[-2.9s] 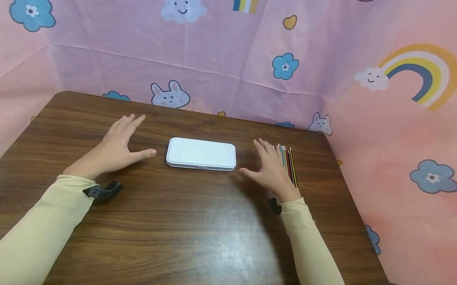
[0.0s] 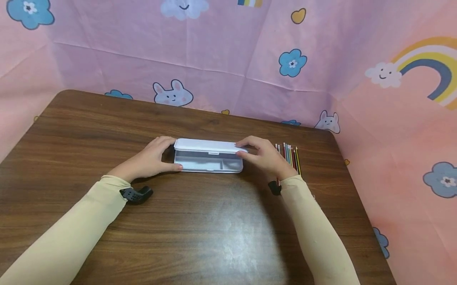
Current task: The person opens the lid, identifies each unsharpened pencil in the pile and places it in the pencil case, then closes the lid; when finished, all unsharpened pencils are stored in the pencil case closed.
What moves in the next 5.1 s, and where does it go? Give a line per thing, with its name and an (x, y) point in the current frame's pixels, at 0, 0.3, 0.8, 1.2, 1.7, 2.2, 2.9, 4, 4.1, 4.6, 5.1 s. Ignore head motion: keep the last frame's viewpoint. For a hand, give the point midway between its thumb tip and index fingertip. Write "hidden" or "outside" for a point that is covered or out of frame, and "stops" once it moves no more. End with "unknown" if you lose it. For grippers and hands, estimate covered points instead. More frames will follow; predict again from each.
white pencil case: (209, 156) (209, 153) (210, 145) stops
red pencil with eraser: (278, 157) (278, 157) (278, 157) (278, 157) (278, 157) (278, 157) (278, 157) (269, 165) (268, 165) (259, 162) (266, 150)
right hand: (229, 151) (232, 138) (237, 125) (234, 132) (233, 135) (237, 136) (277, 166) (262, 170) (261, 170) (259, 168) (268, 158)

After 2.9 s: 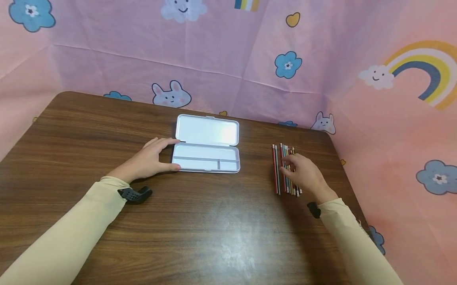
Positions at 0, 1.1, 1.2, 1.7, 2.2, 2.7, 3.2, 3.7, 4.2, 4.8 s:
red pencil with eraser: (275, 169) (266, 162) (265, 162) (256, 161) (262, 148) (237, 141) (206, 146) (204, 152) stops
right hand: (274, 165) (260, 170) (259, 170) (257, 167) (265, 158) (245, 148) (216, 147) (211, 152) (211, 153) (261, 158)

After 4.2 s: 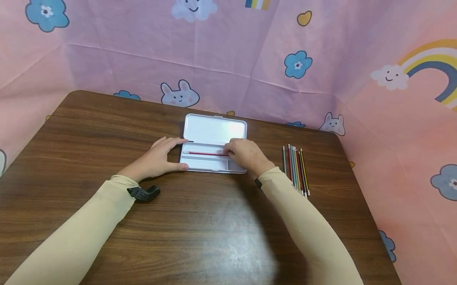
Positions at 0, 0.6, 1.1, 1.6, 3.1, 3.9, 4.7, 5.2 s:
green striped pencil: (286, 169) (286, 169) (288, 172) (281, 171) (250, 148) (214, 146) (214, 155) (215, 155)
right hand: (218, 153) (268, 159) (279, 177) (272, 175) (254, 153) (219, 147) (215, 154) (234, 151)

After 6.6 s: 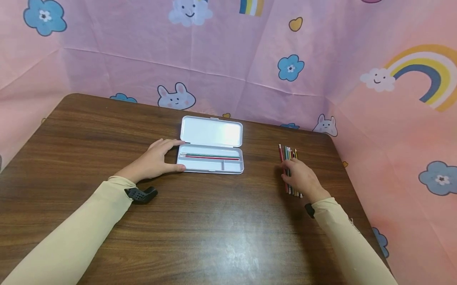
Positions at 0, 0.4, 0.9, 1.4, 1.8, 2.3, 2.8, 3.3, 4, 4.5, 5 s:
red pencil with eraser: (284, 169) (277, 167) (268, 164) (266, 155) (263, 148) (249, 145) (224, 146) (210, 150) stops
right hand: (274, 171) (268, 171) (262, 168) (264, 162) (262, 155) (252, 152) (230, 150) (211, 150) (209, 151) (236, 152) (277, 171)

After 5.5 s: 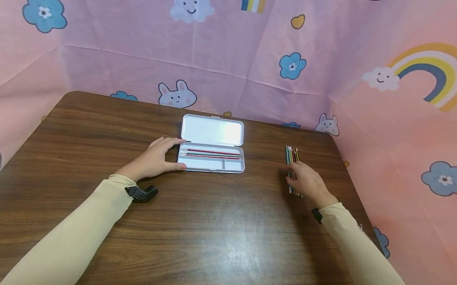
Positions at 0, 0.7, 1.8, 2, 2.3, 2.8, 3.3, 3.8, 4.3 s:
teal striped pencil: (288, 169) (281, 165) (269, 156) (269, 153) (261, 150) (253, 145) (239, 143) (219, 142) (212, 148)
right hand: (279, 173) (274, 170) (267, 161) (267, 159) (263, 157) (256, 152) (244, 148) (224, 145) (214, 149)

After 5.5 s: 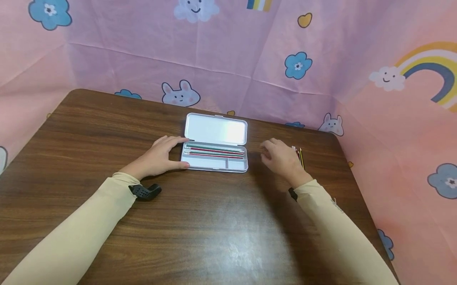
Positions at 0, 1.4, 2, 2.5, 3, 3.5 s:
teal pencil with eraser: hidden (289, 168) (279, 167) (272, 163) (272, 150) (254, 144)
right hand: (255, 152) (279, 169) (272, 168) (268, 169) (268, 157) (255, 150)

